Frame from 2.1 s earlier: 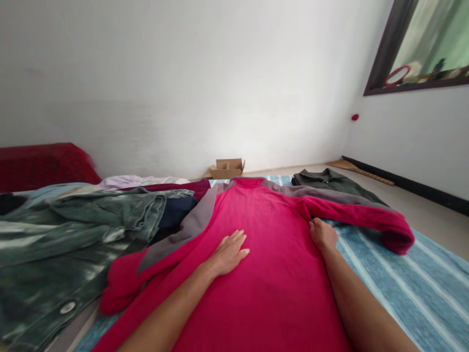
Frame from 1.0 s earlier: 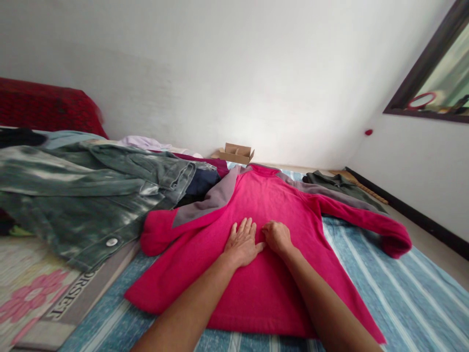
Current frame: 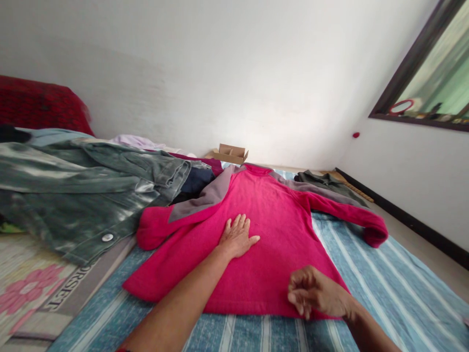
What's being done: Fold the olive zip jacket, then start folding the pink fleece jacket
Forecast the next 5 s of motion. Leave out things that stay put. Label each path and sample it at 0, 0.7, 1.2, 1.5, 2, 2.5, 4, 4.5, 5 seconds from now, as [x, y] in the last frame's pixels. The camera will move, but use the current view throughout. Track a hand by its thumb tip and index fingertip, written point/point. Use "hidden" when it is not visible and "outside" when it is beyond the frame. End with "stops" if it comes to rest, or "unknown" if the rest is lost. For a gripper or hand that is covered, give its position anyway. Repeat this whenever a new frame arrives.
pink and gray fleece jacket: [256, 229] [253, 227] [258, 225] [259, 224] [261, 217] [262, 211] [260, 209] [252, 212] [256, 211]
left hand: [258, 236]/[249, 221] [258, 235]/[251, 220] [256, 235]/[250, 218] [255, 234]/[249, 218] [276, 197]/[276, 195] [284, 188]/[283, 184] [283, 182]/[283, 180] [285, 182]/[284, 181] [287, 183]/[285, 182]
right hand: [287, 299]/[296, 306] [267, 240]/[264, 238] [265, 252]/[270, 234] [283, 246]/[287, 229] [285, 242]/[288, 229] [279, 245]/[285, 230] [279, 248]/[282, 232] unknown

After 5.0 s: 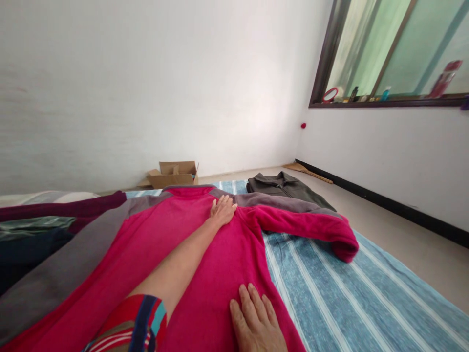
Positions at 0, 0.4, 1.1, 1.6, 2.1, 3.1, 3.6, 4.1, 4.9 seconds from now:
pink and gray fleece jacket: [192, 270] [188, 280] [180, 296] [181, 300] stops
left hand: [236, 205]/[235, 203] [233, 247]/[228, 232] [224, 279]/[215, 255] [224, 280]/[216, 255] unknown

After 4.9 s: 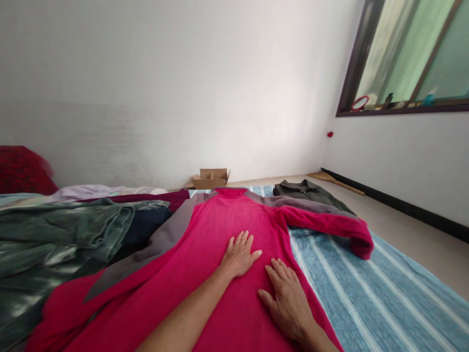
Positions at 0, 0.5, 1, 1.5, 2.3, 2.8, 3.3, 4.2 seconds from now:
pink and gray fleece jacket: [230, 259] [229, 261] [229, 267] [223, 278] [221, 285] [219, 283] [217, 282] [214, 285]
left hand: [260, 251]/[252, 237] [260, 252]/[252, 237] [238, 282]/[239, 263] outside outside outside outside outside
right hand: [262, 290]/[265, 268] [262, 291]/[265, 267] [262, 292]/[267, 269] [262, 315]/[264, 289] outside outside outside outside

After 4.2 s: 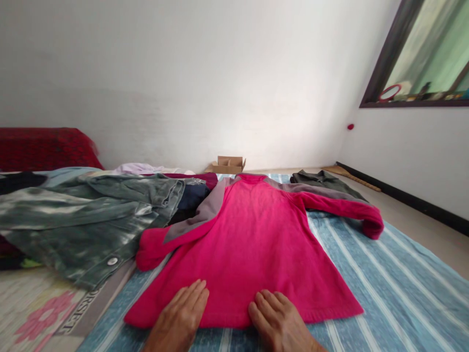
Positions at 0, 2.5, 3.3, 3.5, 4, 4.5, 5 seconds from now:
pink and gray fleece jacket: [251, 237] [260, 229] [256, 227] stops
left hand: [185, 315]/[210, 294] [248, 278]/[263, 260] [302, 225]/[299, 218] stops
right hand: [257, 331]/[249, 307] [338, 313]/[320, 289] [305, 218]/[306, 224] [307, 218]/[305, 222] [312, 217]/[312, 219] [309, 219]/[307, 224] [310, 222]/[309, 222]

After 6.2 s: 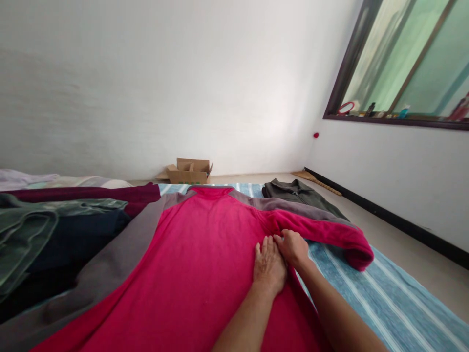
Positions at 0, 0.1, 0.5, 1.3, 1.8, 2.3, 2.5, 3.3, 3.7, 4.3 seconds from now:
left hand: [280, 255]/[277, 240] [283, 255]/[277, 241] [287, 257]/[279, 243] [287, 263]/[283, 246] [287, 262]/[282, 246] [287, 262]/[283, 246] [287, 263]/[282, 245] [287, 262]/[283, 245] [287, 263]/[284, 247] [286, 263]/[286, 253]
right hand: [279, 236]/[282, 241] [282, 235]/[281, 240] [288, 237]/[283, 237] [284, 235]/[286, 242] [288, 241]/[286, 245] [290, 252]/[291, 257] [288, 247]/[290, 254] [288, 242]/[286, 246] [288, 241]/[286, 247] [287, 237]/[285, 242]

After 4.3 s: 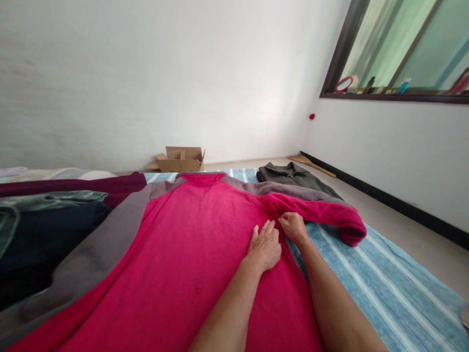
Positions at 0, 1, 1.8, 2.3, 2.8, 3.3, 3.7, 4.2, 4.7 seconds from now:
left hand: [279, 245]/[279, 235] [283, 240]/[283, 227] [284, 234]/[283, 229] [284, 237]/[283, 227] [285, 235]/[284, 228] [282, 232]/[283, 228] [281, 234]/[283, 226] [289, 248]/[283, 225] [289, 249]/[283, 226]
right hand: [280, 219]/[279, 224] [281, 220]/[280, 226] [287, 257]/[295, 265] [288, 262]/[296, 267] [291, 260]/[291, 262] [297, 266]/[293, 267] [299, 268]/[301, 272] [301, 270]/[299, 268] [296, 261]/[296, 266]

